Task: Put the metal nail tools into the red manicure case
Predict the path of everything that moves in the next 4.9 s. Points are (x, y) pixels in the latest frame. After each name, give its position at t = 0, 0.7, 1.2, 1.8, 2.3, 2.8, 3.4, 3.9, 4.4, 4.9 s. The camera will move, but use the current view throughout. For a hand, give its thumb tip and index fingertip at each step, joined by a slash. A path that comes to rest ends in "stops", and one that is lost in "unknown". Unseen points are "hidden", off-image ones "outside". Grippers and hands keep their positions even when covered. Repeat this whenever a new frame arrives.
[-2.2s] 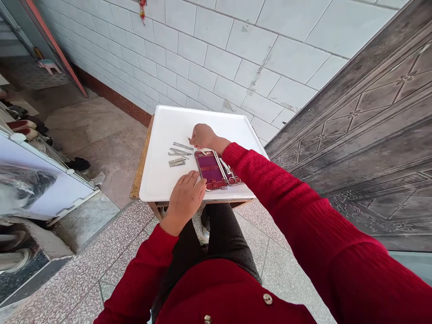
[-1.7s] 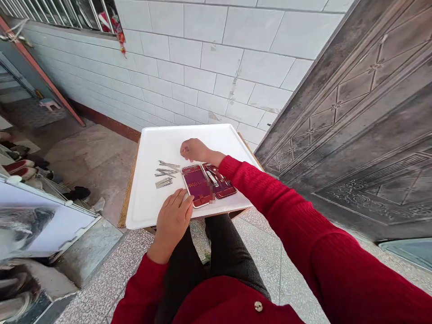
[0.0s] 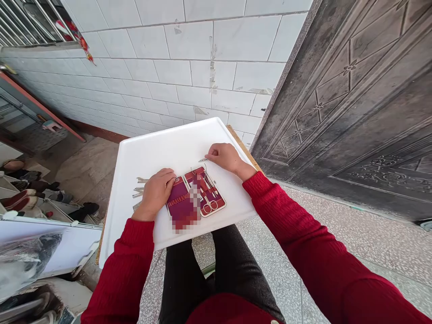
silver nail clipper: hidden hidden hidden (194, 188) (218, 170) (202, 153) stops
left hand: (173, 177)/(178, 180) (174, 177)/(178, 181) (174, 177)/(178, 180) (174, 177)/(178, 181) (173, 177)/(178, 182) (174, 177)/(178, 182) (174, 179)/(184, 179) (172, 180)/(185, 180) (194, 184)/(194, 177) (196, 186)/(194, 177)
right hand: (205, 157)/(209, 160) (216, 144)/(219, 151) (211, 150)/(212, 152) (197, 198)/(206, 199) (217, 171)/(227, 176) (206, 155)/(209, 156) (201, 176)/(208, 176) (198, 172)/(205, 172) (204, 174)/(210, 178) (203, 173)/(207, 178)

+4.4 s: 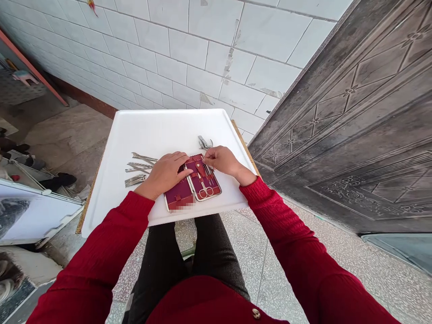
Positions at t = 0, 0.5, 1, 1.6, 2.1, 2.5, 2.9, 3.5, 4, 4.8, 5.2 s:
metal tweezers: (207, 167) (206, 165) (205, 161) (214, 151) stops
small metal scissors: (205, 189) (205, 189) (205, 189) (205, 189) (204, 191) (206, 193) (221, 173) hidden hidden (221, 170) (221, 170)
thin metal pick: hidden hidden hidden (205, 171) (205, 171) (205, 171) (205, 171) (206, 170) (204, 166) (214, 149) (217, 151)
right hand: (203, 161)/(209, 165) (203, 160)/(206, 165) (201, 154)/(207, 158) (214, 146)/(215, 149) (212, 189)/(211, 191) (215, 195)/(216, 198) (230, 176)/(229, 176) (205, 166)/(209, 171) (203, 172)/(206, 173) (214, 149)/(216, 150) (220, 146)/(222, 154)

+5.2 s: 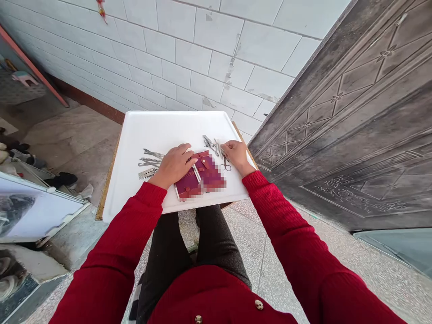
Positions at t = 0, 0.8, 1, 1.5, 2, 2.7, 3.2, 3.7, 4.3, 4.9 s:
thin metal pick: (220, 148) (220, 148) (220, 146) (218, 146) (220, 147) (225, 155) stops
left hand: (194, 159)/(194, 158) (180, 199)/(180, 192) (179, 198)/(181, 192) (176, 200)/(182, 191) (176, 202)/(181, 192) (178, 204)/(183, 194) (158, 191)/(161, 182) (155, 190)/(157, 179) stops
right hand: (222, 144)/(225, 151) (222, 145)/(225, 150) (222, 145)/(224, 150) (220, 145)/(222, 150) (220, 145)/(222, 150) (167, 166)/(160, 170) (162, 175)/(156, 178) (165, 174)/(159, 179) (168, 173)/(162, 178) (169, 161)/(166, 166)

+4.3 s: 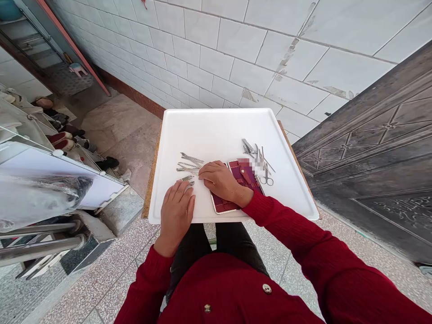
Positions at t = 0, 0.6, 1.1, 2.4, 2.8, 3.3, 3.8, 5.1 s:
slim metal nail tool: (192, 157) (192, 157) (192, 157) (182, 157) (203, 155) (212, 164) (213, 163) (211, 170)
left hand: (192, 197)/(195, 189) (193, 196)/(195, 187) (193, 197)/(196, 188) (192, 197)/(196, 191) (212, 212)/(217, 206) (220, 219)/(222, 211) stops
right hand: (204, 178)/(199, 182) (207, 167)/(203, 171) (193, 164)/(195, 170) (187, 164)/(184, 163) (205, 162)/(203, 160) (212, 171)/(206, 165) (213, 170)/(209, 165) (212, 171)/(208, 174)

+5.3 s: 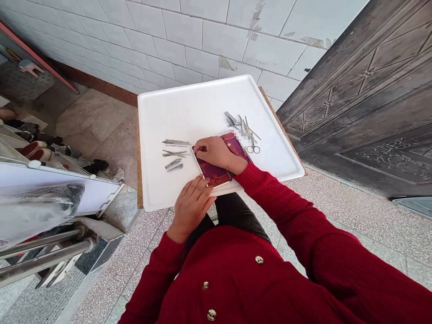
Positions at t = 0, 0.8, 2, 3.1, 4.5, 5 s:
slim metal cuticle pusher: (175, 154) (175, 154) (165, 148) (196, 146) hidden hidden
right hand: (199, 152)/(194, 155) (179, 152)/(180, 155) (172, 153)/(169, 155) (192, 143)/(189, 136) (177, 146)/(176, 146) (175, 152)/(172, 149)

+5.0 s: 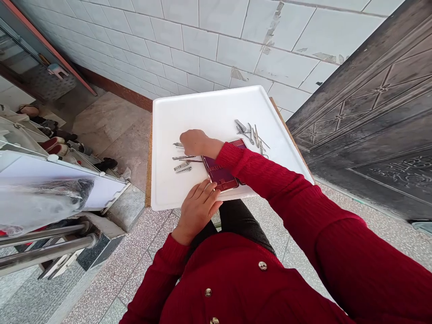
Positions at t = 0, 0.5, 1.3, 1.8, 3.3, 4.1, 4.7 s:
thin metal nail pick: (181, 148) (201, 147) (207, 155) (209, 160) hidden (213, 173) (213, 173)
thin metal ear pick: (193, 161) (193, 161) (193, 161) (193, 161) (190, 160) (191, 148) (207, 155)
right hand: (184, 154)/(182, 151) (199, 149)/(200, 146) (205, 152)/(201, 151) (207, 151)/(206, 156) (196, 157)/(194, 160) (195, 152)/(194, 152) (207, 157)/(200, 145)

